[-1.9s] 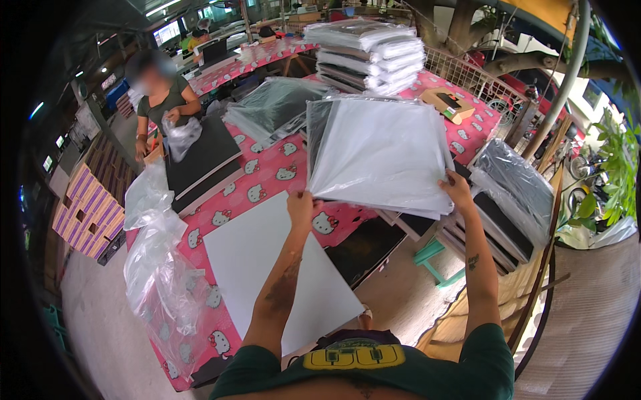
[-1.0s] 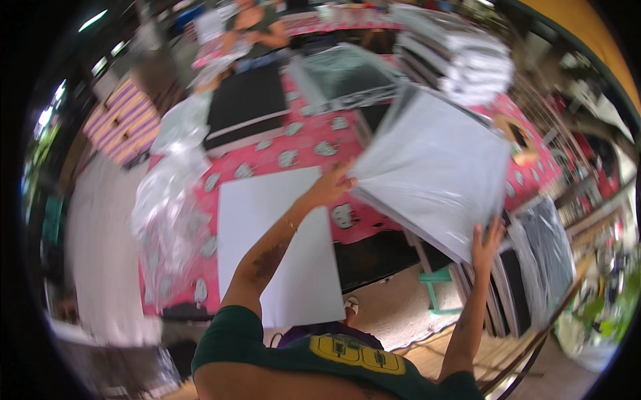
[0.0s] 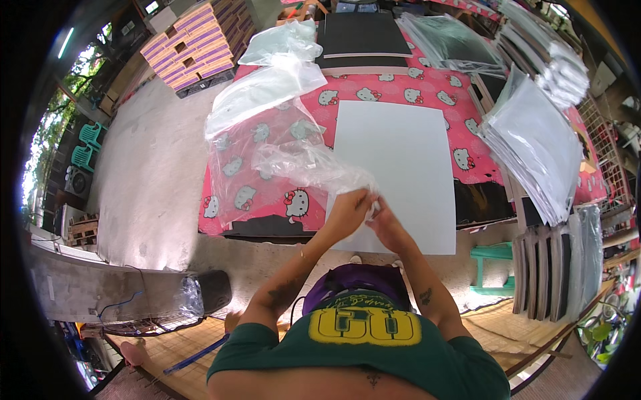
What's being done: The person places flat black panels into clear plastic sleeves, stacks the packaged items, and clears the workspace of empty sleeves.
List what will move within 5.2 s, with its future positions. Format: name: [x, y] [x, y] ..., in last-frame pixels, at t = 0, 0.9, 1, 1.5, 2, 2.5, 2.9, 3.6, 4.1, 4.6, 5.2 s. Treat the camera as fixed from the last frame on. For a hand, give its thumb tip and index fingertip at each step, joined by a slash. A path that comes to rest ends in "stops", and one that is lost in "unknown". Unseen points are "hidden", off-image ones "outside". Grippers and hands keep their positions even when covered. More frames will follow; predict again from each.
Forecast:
flat black-and-white panel: [393, 172] [393, 172] [393, 172] [393, 172] [393, 172] [393, 172] [393, 172] [387, 174] [397, 212] [415, 75] [536, 106]
clear plastic sleeve: [316, 170] [399, 214] [406, 216] [429, 262] [459, 253] [423, 253] [386, 269] [373, 262] [402, 255] [417, 74] [540, 103]
left hand: [370, 194]/[370, 191] [420, 205]/[416, 200] [394, 195]/[391, 195] [414, 240]/[413, 223] [372, 253]/[371, 250] [352, 247]/[359, 238] [305, 251]/[314, 242] [301, 248]/[299, 230] [263, 210]/[269, 178] [325, 133]/[328, 131] [457, 110]/[458, 115]
right hand: [375, 210]/[364, 198] [440, 220]/[433, 216] [456, 227]/[450, 225] [447, 251]/[444, 240] [496, 254]/[485, 252] [495, 237]/[478, 239] [452, 276]/[448, 266] [436, 269]/[440, 250] [535, 246]/[537, 218] [483, 166]/[480, 161] [555, 186]/[556, 182]

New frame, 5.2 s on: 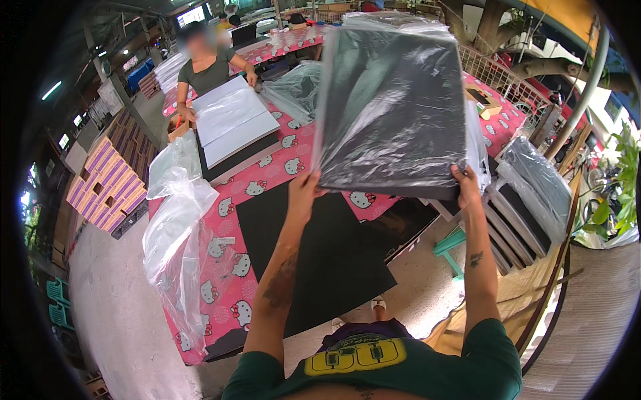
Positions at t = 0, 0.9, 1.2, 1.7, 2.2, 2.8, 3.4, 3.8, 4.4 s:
flat black-and-white panel: [393, 112] [410, 145] stops
flat black-and-white panel: [316, 258] [316, 258] [316, 258] [316, 258] [316, 258] [316, 258] [316, 258] [305, 261] [278, 281]
clear plastic sleeve: [393, 108] [410, 145] stops
clear plastic sleeve: hidden [221, 274] [235, 306] [285, 317] [314, 324] [339, 379] [335, 342] [334, 331] [229, 333]
left hand: [317, 172]/[322, 174] [288, 262]/[286, 256] [277, 285]/[277, 286] [286, 288]/[281, 278] [254, 319]/[262, 305] [261, 365]/[275, 349] [275, 352]/[272, 344] [280, 346]/[273, 337] [167, 302]/[164, 278]
right hand: [453, 166]/[453, 161] [289, 274]/[284, 268] [293, 281]/[289, 285] [346, 274]/[331, 269] [418, 271]/[415, 267] [418, 280]/[413, 290] [399, 300]/[392, 286] [398, 292]/[396, 281] [442, 202]/[433, 186]

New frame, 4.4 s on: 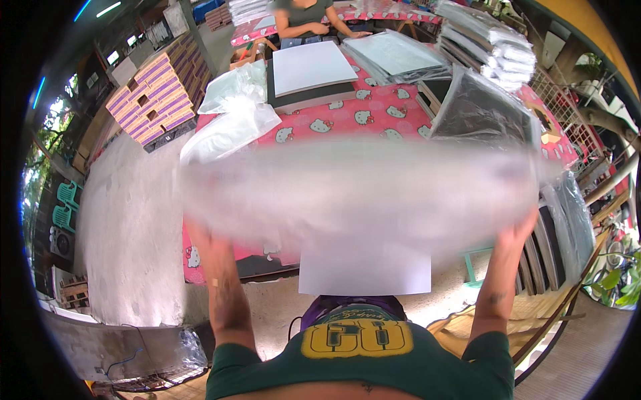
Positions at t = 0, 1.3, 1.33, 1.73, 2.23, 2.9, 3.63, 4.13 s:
flat black-and-white panel: [361, 195] [493, 132] [492, 127] [480, 115] [490, 127] stops
clear plastic sleeve: [361, 195] [494, 131] [492, 126] [481, 114] [490, 127] stops
clear plastic sleeve: [229, 208] [229, 208] [229, 208] [234, 197] [284, 209] [324, 209] [365, 238] [374, 244]
left hand: [214, 191]/[220, 166] [302, 169]/[299, 160] [284, 176]/[280, 167] [269, 201]/[266, 200] [329, 219]/[327, 212] [324, 208]/[314, 198] [311, 229]/[308, 228] [305, 219]/[315, 221]
right hand: [516, 179]/[511, 162] [529, 184]/[534, 184] [522, 180]/[533, 178] [469, 157]/[480, 138] [343, 205]/[335, 214] [368, 220]/[363, 221] [438, 232]/[429, 219] [471, 237]/[468, 234]

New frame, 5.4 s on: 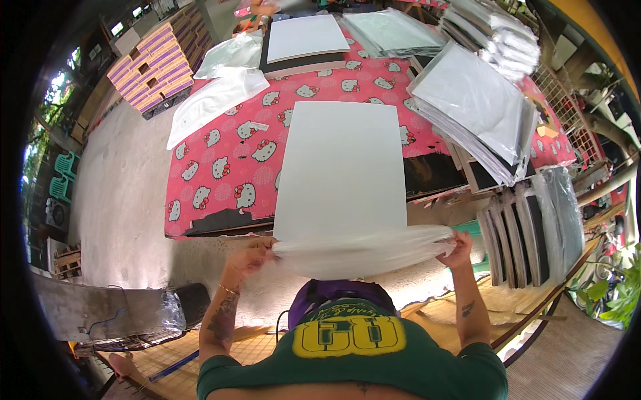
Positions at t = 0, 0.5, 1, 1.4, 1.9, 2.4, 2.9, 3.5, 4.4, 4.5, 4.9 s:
flat black-and-white panel: [343, 172] [342, 175] [342, 66] [351, 68] [373, 63] [473, 97] [474, 102] [466, 98] stops
clear plastic sleeve: [361, 252] [339, 248] [341, 55] [350, 67] [373, 62] [475, 93] [474, 102] [466, 98] stops
small plastic scrap: [257, 127] [257, 127] [257, 127] [257, 127] [257, 127] [257, 127] [257, 127] [264, 149] [143, 296] hidden hidden
left hand: [262, 243]/[271, 235] [264, 235]/[262, 225] [235, 83]/[238, 74] [271, 126]/[275, 122] [304, 119]/[306, 128] [405, 78]/[405, 86] [336, 108]/[334, 103] [283, 148]/[277, 141] [154, 284]/[150, 286] [134, 296]/[122, 299] [192, 159]/[182, 145]
right hand: [442, 253]/[426, 249] [415, 247]/[417, 231] [447, 90]/[441, 85] [426, 130]/[419, 129] [425, 145]/[421, 145] [517, 144]/[520, 142] [497, 161]/[507, 160] [314, 173]/[314, 158] [273, 171]/[273, 171] [268, 168]/[268, 167] [352, 139]/[359, 138]

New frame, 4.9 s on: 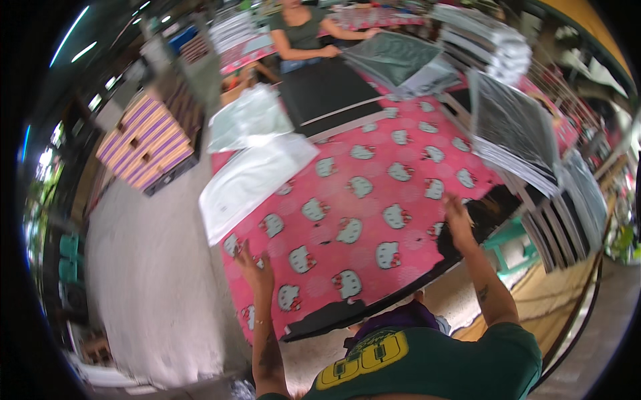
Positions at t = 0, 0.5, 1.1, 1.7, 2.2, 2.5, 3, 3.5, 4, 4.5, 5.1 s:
flat black-and-white panel: [514, 125] [501, 133] [517, 152] [500, 183] [499, 112] [469, 142] [465, 146] [489, 149] [484, 152] [463, 157] [460, 136]
clear plastic sleeve: [514, 125] [501, 133] [517, 152] [500, 183] [499, 112] [469, 142] [465, 146] [489, 149] [484, 152] [463, 157] [460, 136]
stack of sleeved panels: [513, 132] [500, 138] [516, 158] [501, 186] [500, 99] [469, 127] [459, 130] [487, 134] [484, 139] [457, 139] [455, 119]
left hand: [263, 255]/[246, 241] [475, 123]/[461, 120] [502, 145]/[490, 151] [481, 139]/[480, 148] [478, 118]/[461, 100] [436, 134]/[423, 115] [431, 137]/[412, 117] [507, 29]/[458, 31] [519, 54]/[470, 56] [323, 136]/[329, 125] [388, 176]/[386, 154]
right hand: [449, 202]/[449, 196] [571, 161]/[562, 167] [562, 177]/[558, 186] [561, 177]/[551, 181] [575, 156]/[575, 147] [552, 162]/[548, 144] [575, 112]/[584, 57] [563, 125]/[560, 84] [566, 72]/[547, 47] [575, 151]/[558, 142] [548, 187]/[536, 165]

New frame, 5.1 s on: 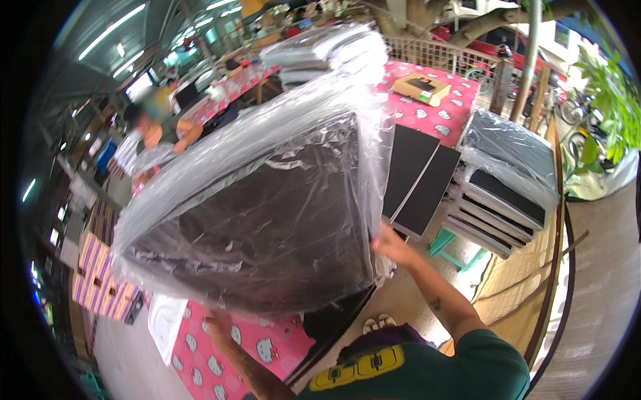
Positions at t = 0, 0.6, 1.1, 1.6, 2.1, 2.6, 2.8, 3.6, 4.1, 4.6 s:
flat black-and-white panel: [270, 222] [273, 203] [421, 166] [509, 166] [504, 174] [512, 161] stops
clear plastic sleeve: [270, 222] [273, 203] [421, 166] [509, 166] [504, 174] [512, 161] stops
stack of sleeved panels: [262, 205] [269, 188] [417, 162] [507, 169] [501, 178] [510, 165] stops
stack of bare black panels: [406, 170] [406, 170] [406, 170] [406, 170] [406, 170] [406, 170] [406, 170] [354, 153] [281, 215] [199, 304]
left hand: [198, 310]/[205, 283] [244, 287]/[235, 278] [337, 185]/[339, 187] [475, 136]/[471, 147] [477, 141]/[470, 153] [444, 127]/[435, 121] [376, 199]/[364, 192] [335, 189]/[344, 197] [245, 217]/[242, 222] [197, 371]/[178, 364]
right hand: [374, 239]/[364, 205] [365, 238]/[370, 211] [510, 190]/[501, 196] [553, 178]/[551, 187] [546, 180]/[545, 196] [526, 158]/[532, 151] [453, 169]/[454, 157] [429, 145]/[420, 152] [371, 215]/[363, 229] [270, 279]/[254, 280]

